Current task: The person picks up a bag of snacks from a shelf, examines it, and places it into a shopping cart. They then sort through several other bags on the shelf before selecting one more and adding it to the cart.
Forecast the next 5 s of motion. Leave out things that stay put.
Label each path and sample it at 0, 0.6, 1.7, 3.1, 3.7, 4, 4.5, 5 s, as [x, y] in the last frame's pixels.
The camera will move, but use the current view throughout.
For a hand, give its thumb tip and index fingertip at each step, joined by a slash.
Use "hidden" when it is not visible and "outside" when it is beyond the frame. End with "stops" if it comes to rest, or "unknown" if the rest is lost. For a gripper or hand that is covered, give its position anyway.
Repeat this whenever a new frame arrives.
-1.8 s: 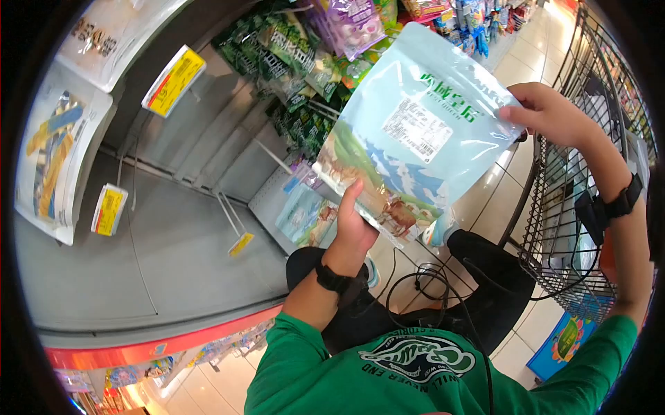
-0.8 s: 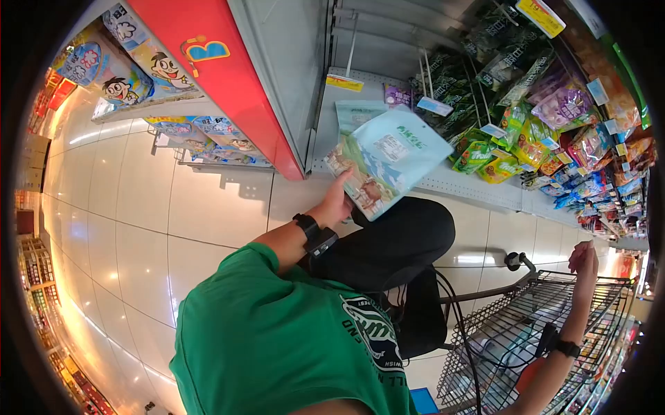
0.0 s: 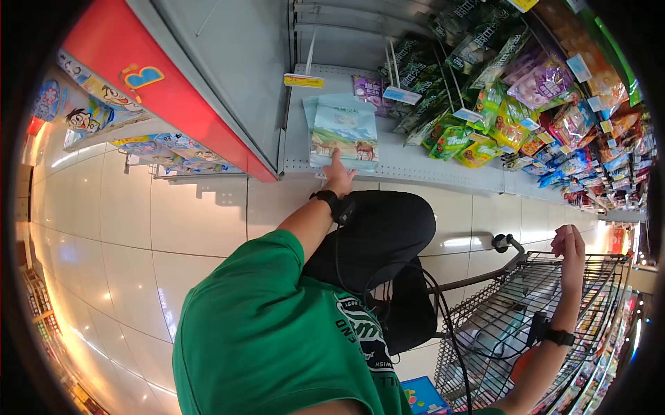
light blue snack pouch: [345, 132] [343, 124] [341, 121] [320, 89] [320, 89] [320, 89] [320, 89] [323, 83]
left hand: [336, 148]/[334, 161] [338, 144]/[344, 154] [335, 138]/[338, 148] [326, 147]/[329, 151] [325, 148]/[328, 152] [311, 146]/[316, 152] [314, 149]/[315, 153] [342, 97]/[338, 95]
right hand: [569, 226]/[558, 233] [568, 227]/[558, 236] [568, 227]/[557, 236] [566, 228]/[555, 236] [564, 228]/[554, 236] [562, 229]/[553, 237] [538, 246]/[537, 248] [538, 247]/[538, 247]

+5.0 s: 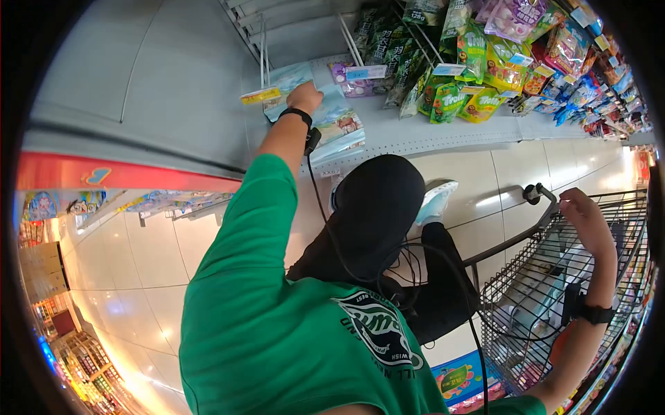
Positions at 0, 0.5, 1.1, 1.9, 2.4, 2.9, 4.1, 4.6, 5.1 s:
light blue snack pouch: [288, 87] [294, 85] [323, 95] [331, 109] [324, 110] [312, 119] [300, 132] [308, 119] [308, 119]
light blue snack pouch: [335, 122] [335, 122] [335, 122] [388, 121] stops
left hand: [316, 92]/[312, 92] [301, 100]/[300, 97] [327, 99]/[327, 100] [366, 156]/[374, 140] [342, 146]/[342, 123] [311, 150]/[313, 145] [329, 169]/[327, 153] [363, 199]/[369, 184] [324, 156]/[327, 145]
right hand: [563, 205]/[564, 203] [562, 210]/[562, 205] [563, 214]/[560, 204] [565, 209]/[565, 205] [565, 211]/[565, 205] [563, 209]/[564, 204] [563, 211]/[562, 202] [576, 208]/[576, 200] [623, 310]/[619, 304]

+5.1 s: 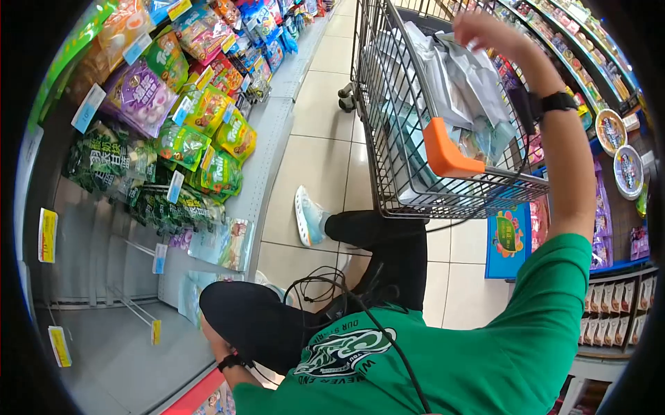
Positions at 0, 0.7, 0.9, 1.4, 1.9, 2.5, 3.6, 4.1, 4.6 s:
light blue snack pouch: hidden hidden hidden [473, 131] [516, 88] outside [199, 171] [205, 165] [202, 170]
left hand: [214, 309]/[210, 301] [241, 227]/[235, 217] [247, 233]/[242, 222] [244, 228]/[239, 214] [243, 230]/[239, 216] [253, 223]/[281, 222] [169, 234]/[182, 205] [171, 234]/[182, 202] unknown
right hand: [455, 27]/[450, 33] [412, 146]/[422, 152] [415, 147]/[419, 150] [473, 102]/[484, 103] [548, 28]/[559, 31] unknown

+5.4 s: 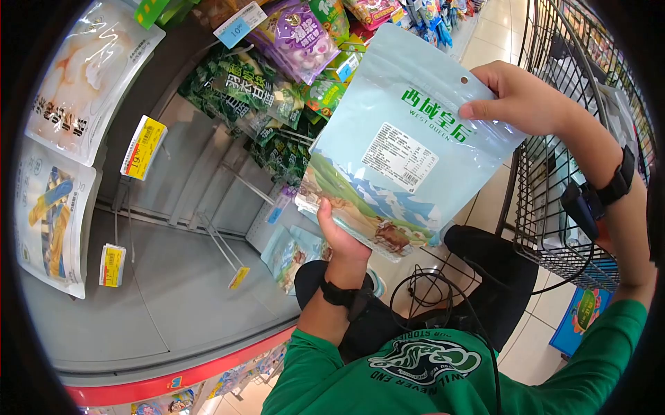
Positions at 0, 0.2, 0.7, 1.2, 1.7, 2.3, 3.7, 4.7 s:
light blue snack pouch: [405, 147] [400, 147] [387, 143] [381, 144] [395, 150] [407, 156] [440, 173] [432, 169]
left hand: [321, 199]/[343, 170] [315, 199]/[336, 170] [309, 202]/[329, 169] [306, 200]/[326, 169] [317, 197]/[341, 171] [325, 197]/[347, 172] [342, 204]/[365, 177] [336, 201]/[360, 175]
right hand: [464, 114]/[461, 109] [461, 114]/[458, 109] [473, 119]/[472, 116] [470, 119]/[485, 123] [463, 112]/[471, 113] [468, 117]/[466, 114] [465, 106]/[455, 98] [461, 104]/[456, 103]

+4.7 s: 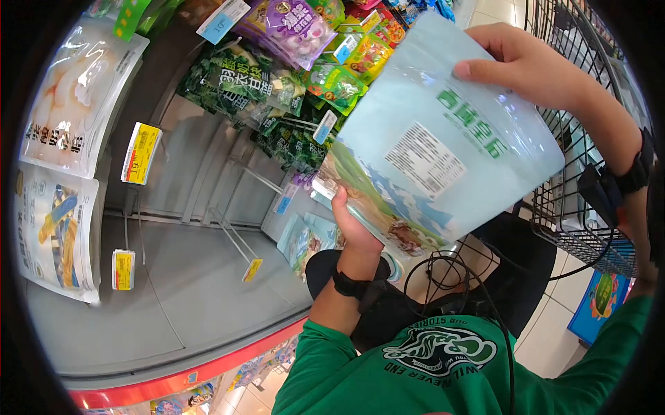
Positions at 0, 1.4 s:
light blue snack pouch: [434, 147] [420, 148]
left hand: [337, 187]/[362, 158] [373, 178]/[393, 169]
right hand: [456, 73]/[452, 73] [465, 98]/[467, 105]

